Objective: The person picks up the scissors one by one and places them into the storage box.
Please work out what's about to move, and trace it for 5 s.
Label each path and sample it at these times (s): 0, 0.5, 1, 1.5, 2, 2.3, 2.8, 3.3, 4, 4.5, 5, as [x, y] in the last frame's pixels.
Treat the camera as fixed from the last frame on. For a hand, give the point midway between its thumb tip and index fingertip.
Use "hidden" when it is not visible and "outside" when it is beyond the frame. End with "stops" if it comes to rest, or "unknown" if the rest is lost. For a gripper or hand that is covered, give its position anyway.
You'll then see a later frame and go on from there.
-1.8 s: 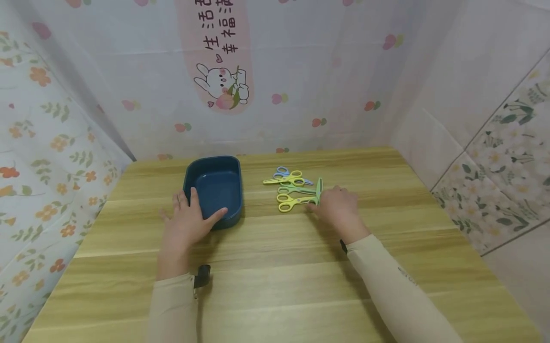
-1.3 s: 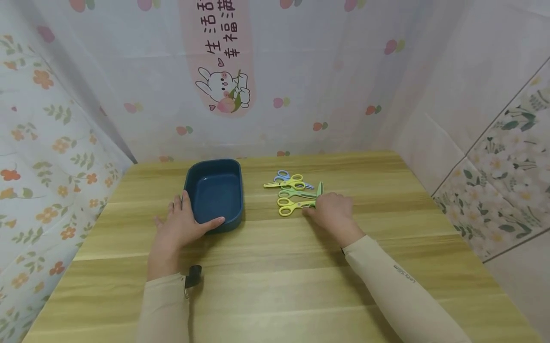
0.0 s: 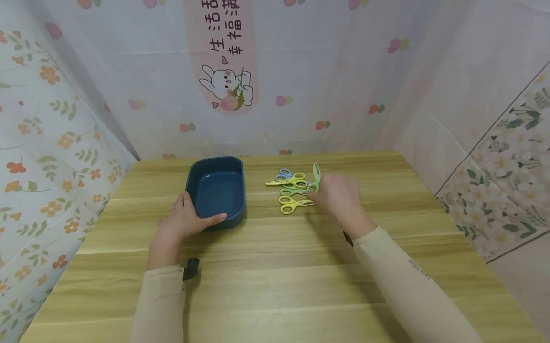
light green scissors: [316, 180] [287, 163] [253, 167] [238, 176] [228, 192] [227, 203] [218, 205] stops
right hand: [321, 197] [297, 181] [263, 184] [246, 192] [235, 205] [233, 214] [233, 214] [244, 206] [270, 195] [294, 212] [293, 217]

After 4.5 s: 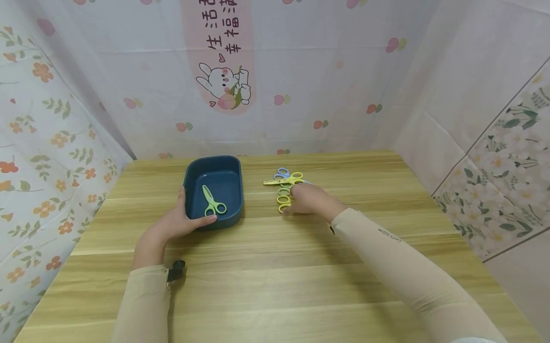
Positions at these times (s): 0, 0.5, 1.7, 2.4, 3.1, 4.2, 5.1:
yellow scissors: [289, 203] [289, 207] [295, 214] [292, 217] [295, 218] [287, 201] [248, 181]
right hand: [292, 212] [291, 217] [304, 230] [300, 219] [308, 220] [300, 207] [266, 191]

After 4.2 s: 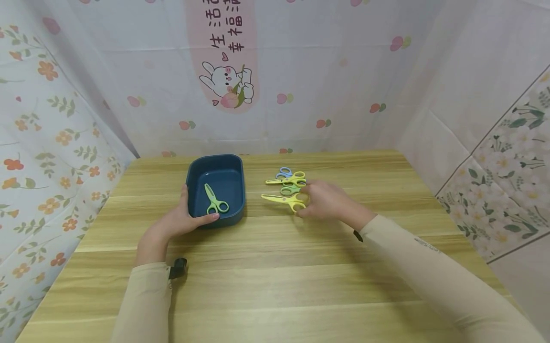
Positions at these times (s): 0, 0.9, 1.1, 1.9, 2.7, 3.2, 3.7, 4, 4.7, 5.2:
yellow scissors: [290, 200] [250, 180] [242, 183] [227, 188] [218, 194] [221, 195] stops
right hand: [302, 206] [268, 190] [259, 190] [241, 193] [231, 198] [232, 198] [234, 190] [243, 184] [271, 157] [289, 163]

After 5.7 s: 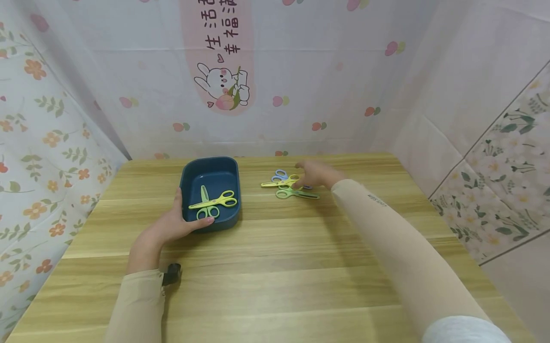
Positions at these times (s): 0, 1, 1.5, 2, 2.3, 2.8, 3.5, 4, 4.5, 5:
yellow scissors: [286, 183] [286, 183] [286, 179] [287, 172] [285, 166] [274, 157] [241, 150] [233, 155] [224, 177] [219, 187]
right hand: [297, 177] [297, 184] [296, 179] [299, 173] [297, 169] [285, 162] [256, 159] [246, 163] [233, 187] [228, 195]

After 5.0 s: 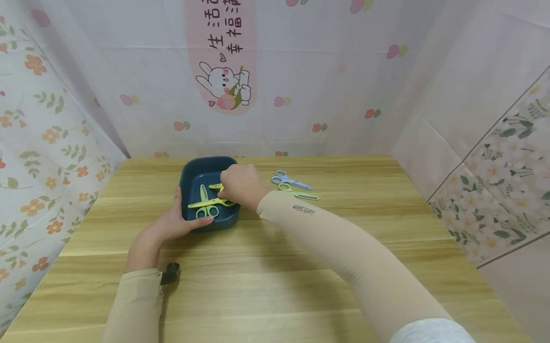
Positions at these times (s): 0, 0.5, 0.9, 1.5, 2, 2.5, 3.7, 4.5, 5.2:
green scissors: [296, 193] [296, 193] [296, 193] [296, 193] [296, 193] [296, 193] [279, 196] [305, 203] [309, 205]
right hand: [228, 195] [230, 185] [244, 174] [265, 173] [281, 174] [281, 179] [279, 207] [296, 230] [310, 228]

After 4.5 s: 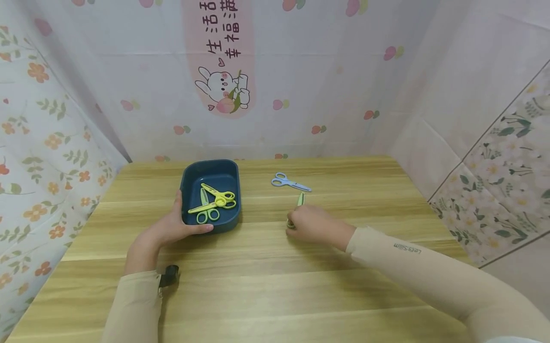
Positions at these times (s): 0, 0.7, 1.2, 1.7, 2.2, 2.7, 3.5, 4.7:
green scissors: [300, 204] [304, 206] [299, 204] [304, 204] [305, 204] [305, 204] [305, 203] [287, 175]
right hand: [296, 232] [310, 230] [309, 222] [313, 219] [317, 219] [318, 218] [317, 216] [296, 188]

